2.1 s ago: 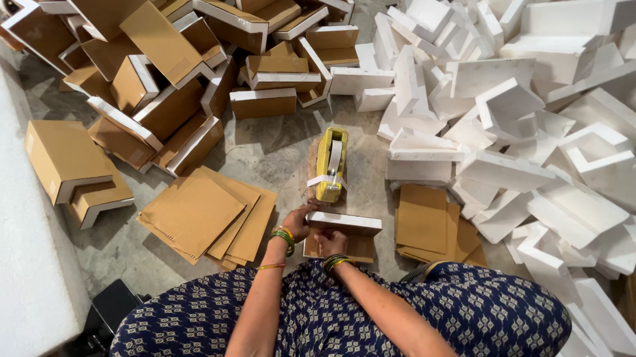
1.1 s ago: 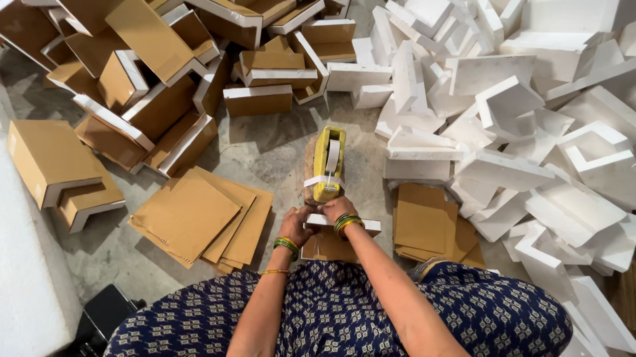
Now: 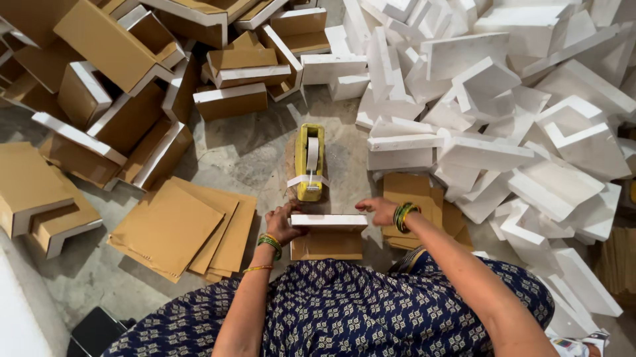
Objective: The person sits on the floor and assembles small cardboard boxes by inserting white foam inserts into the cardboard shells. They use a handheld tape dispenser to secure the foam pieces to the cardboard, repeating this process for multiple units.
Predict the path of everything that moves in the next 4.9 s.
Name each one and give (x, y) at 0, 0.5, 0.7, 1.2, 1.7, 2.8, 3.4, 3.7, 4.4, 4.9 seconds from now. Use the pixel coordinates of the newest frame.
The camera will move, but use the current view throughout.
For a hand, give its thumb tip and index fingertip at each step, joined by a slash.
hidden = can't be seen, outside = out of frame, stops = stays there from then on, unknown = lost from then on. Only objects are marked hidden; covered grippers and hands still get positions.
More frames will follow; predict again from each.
cardboard-covered foam corner piece: (328, 234) (326, 233) (325, 231) (293, 224) (293, 230) (290, 231) (281, 239) (288, 239) stops
right hand: (378, 221)/(358, 207) (349, 229)/(352, 212) (350, 228)/(353, 212) (323, 216)/(333, 196) (321, 190)/(326, 185) (334, 203)/(334, 200) (312, 197)/(313, 197) (308, 200)/(312, 203) (310, 209)/(310, 212) (314, 225)/(313, 206)

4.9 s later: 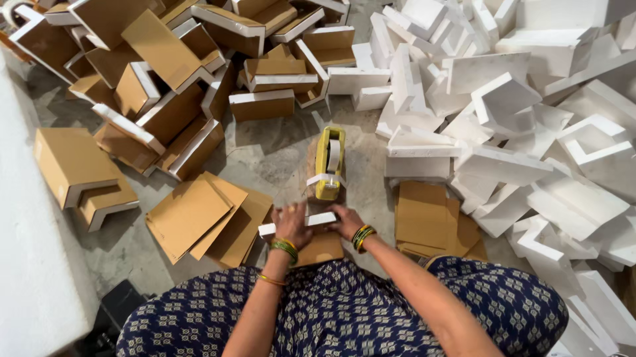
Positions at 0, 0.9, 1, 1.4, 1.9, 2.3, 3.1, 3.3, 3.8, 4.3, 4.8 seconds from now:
white L-shaped foam piece: (419, 164) (419, 164) (419, 164) (419, 164) (419, 164) (419, 164) (373, 194) (334, 218) (303, 211) stops
small creased cardboard sheet: (421, 213) (421, 213) (421, 213) (415, 214) (413, 229) (422, 218) (312, 230) (310, 242) (319, 233) (308, 228) (306, 225)
left hand: (312, 231)/(307, 202) outside outside (347, 346)/(373, 315) (335, 262)/(360, 249) (339, 239)/(346, 226) (300, 240)/(305, 229) (297, 247)/(301, 235) (307, 234)/(300, 224) (291, 232)/(274, 188) (287, 226)/(276, 203)
right hand: (326, 227)/(326, 209) (355, 81)/(349, 74) (357, 150)/(350, 136) (383, 231)/(405, 203) (421, 218)/(417, 213) (375, 241)/(368, 219) (391, 185)/(381, 174) (341, 210)/(331, 205) (341, 232)/(340, 221) (331, 228)/(340, 224) (328, 221)/(345, 213)

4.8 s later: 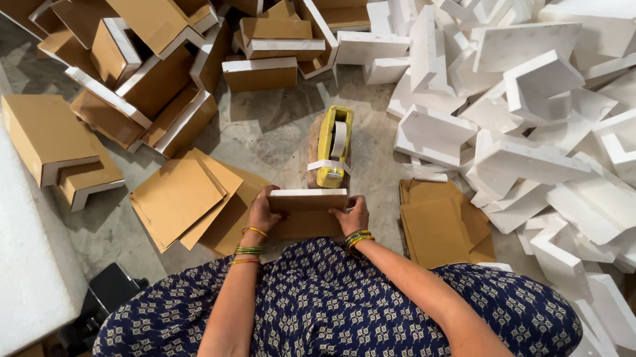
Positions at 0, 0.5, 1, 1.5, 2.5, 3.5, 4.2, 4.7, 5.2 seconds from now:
white L-shaped foam piece: (309, 196) (311, 205) (315, 206) (316, 206) (328, 217) (328, 221) (327, 218) (332, 217) (364, 190)
small creased cardboard sheet: (308, 215) (309, 222) (315, 224) (320, 225) (329, 234) (329, 236) (327, 234) (335, 233) (367, 208)
cardboard sheet with perforated edge: (177, 199) (177, 199) (177, 199) (177, 199) (176, 204) (213, 200) (214, 197) (190, 172) (287, 233)
stack of large cardboard sheets: (217, 203) (217, 203) (217, 203) (217, 203) (216, 210) (214, 219) (205, 217) (191, 228) (191, 228)
left hand: (288, 214)/(277, 188) (286, 210)/(283, 201) (300, 213)/(292, 199) (293, 196)/(292, 199) (193, 214)/(126, 226) (192, 202)/(168, 197) (261, 212)/(206, 191) (163, 185)/(169, 179) (247, 206)/(250, 194)
right hand: (331, 208)/(350, 201) (333, 211)/(347, 198) (330, 206)/(344, 190) (341, 206)/(338, 194) (343, 223)/(352, 210) (346, 225)/(354, 212) (343, 224)/(350, 211) (349, 223)/(357, 205) (376, 202)/(389, 183)

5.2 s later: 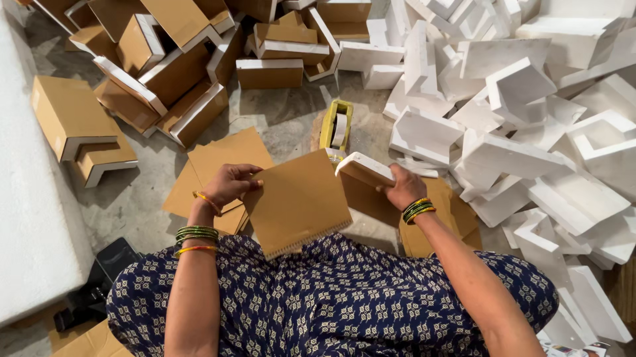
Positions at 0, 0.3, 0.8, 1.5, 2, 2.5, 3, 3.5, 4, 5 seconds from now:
white L-shaped foam piece: (368, 174) (382, 193) (329, 213) (319, 202) (318, 202) (319, 204) (324, 205) (320, 206) (324, 205) (318, 211)
small creased cardboard sheet: (369, 194) (385, 203) (333, 229) (322, 220) (322, 220) (321, 222) (327, 221) (325, 222) (323, 221) (330, 205)
cardboard sheet with perforated edge: (297, 203) (296, 223) (296, 203) (309, 183) (310, 181) (306, 186) (302, 188) (309, 189) (318, 190) (200, 199)
plain cardboard sheet: (232, 164) (232, 164) (232, 164) (232, 164) (232, 164) (232, 164) (232, 164) (232, 164) (232, 164) (210, 154)
left hand: (260, 183)/(263, 174) (277, 196)/(273, 185) (287, 191)/(289, 186) (284, 173)/(301, 183) (285, 174)/(301, 183) (287, 173)/(312, 189) (290, 177)/(312, 192) (299, 178)/(324, 187) (299, 179)/(316, 183) (203, 155)/(196, 156)
right hand: (377, 189)/(390, 173) (394, 199)/(400, 175) (343, 219)/(343, 198) (334, 210)/(339, 189) (335, 212)/(340, 188) (334, 212)/(340, 187) (338, 214)/(342, 185) (337, 213)/(341, 190) (345, 203)/(345, 191) (330, 208)/(347, 187)

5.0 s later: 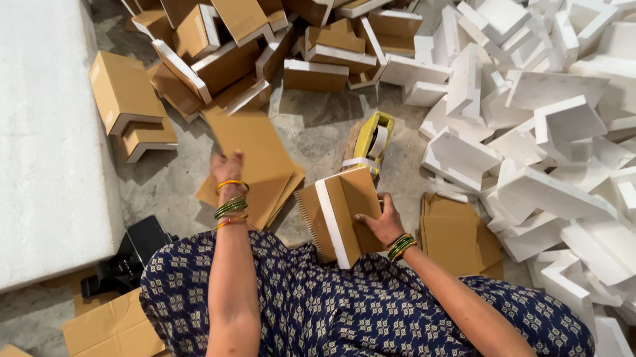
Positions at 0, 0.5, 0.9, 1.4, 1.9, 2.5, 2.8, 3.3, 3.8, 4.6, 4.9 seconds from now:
white L-shaped foam piece: (343, 216) (314, 185) (391, 158) (367, 170) (349, 173) (339, 185) (342, 203) stops
small creased cardboard sheet: (356, 212) (328, 183) (398, 164) (369, 176) (341, 178) (337, 192) (337, 215) (343, 219) (346, 214) (341, 221) (347, 221)
plain cardboard sheet: (248, 147) (210, 81) (345, 149) (367, 139) (384, 144) (347, 186) (346, 203) (353, 200) stops
left hand: (238, 146)/(230, 146) (202, 124)/(189, 112) (326, 192)/(336, 157) (362, 194)/(357, 177) (338, 190)/(337, 177) (333, 205)/(334, 196) (339, 221)/(336, 222) (331, 180)/(323, 185) (323, 177)/(325, 184) (316, 181)/(320, 187) (356, 207)/(351, 190)
right hand: (356, 215)/(375, 197) (335, 181)/(337, 166) (401, 169)/(419, 154) (380, 182)/(399, 172) (445, 169)/(415, 144) (355, 202)/(371, 181) (354, 208)/(355, 190) (359, 203)/(352, 189) (366, 206)/(378, 192) (354, 213)/(373, 205) (358, 213)/(369, 206)

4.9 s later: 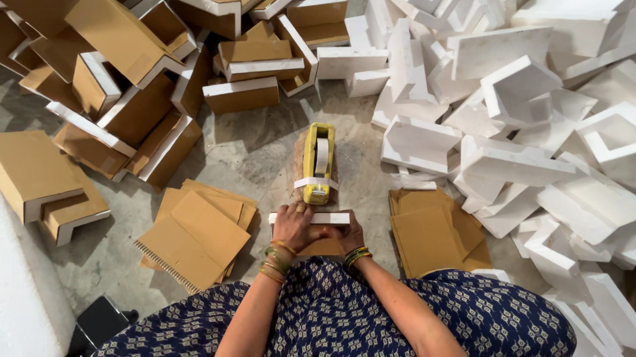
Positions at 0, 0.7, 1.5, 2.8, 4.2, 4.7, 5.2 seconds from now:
white L-shaped foam piece: (310, 221) (308, 220) (302, 227) (301, 223) (304, 226) (308, 223) (326, 216)
small creased cardboard sheet: (315, 240) (313, 239) (311, 245) (305, 242) (313, 244) (317, 242) (327, 234)
plain cardboard sheet: (310, 222) (308, 221) (303, 228) (301, 224) (304, 227) (308, 224) (326, 217)
left hand: (318, 225)/(309, 209) (314, 227)/(312, 205) (313, 232)/(308, 218) (324, 231)/(305, 218) (324, 234)/(306, 219) (316, 223)/(297, 204) (300, 219)/(292, 200)
right hand: (326, 227)/(335, 216) (321, 222)/(337, 204) (326, 195)/(328, 191) (321, 230)/(320, 228) (338, 215)/(340, 211) (339, 227)/(338, 214) (357, 222)/(356, 206)

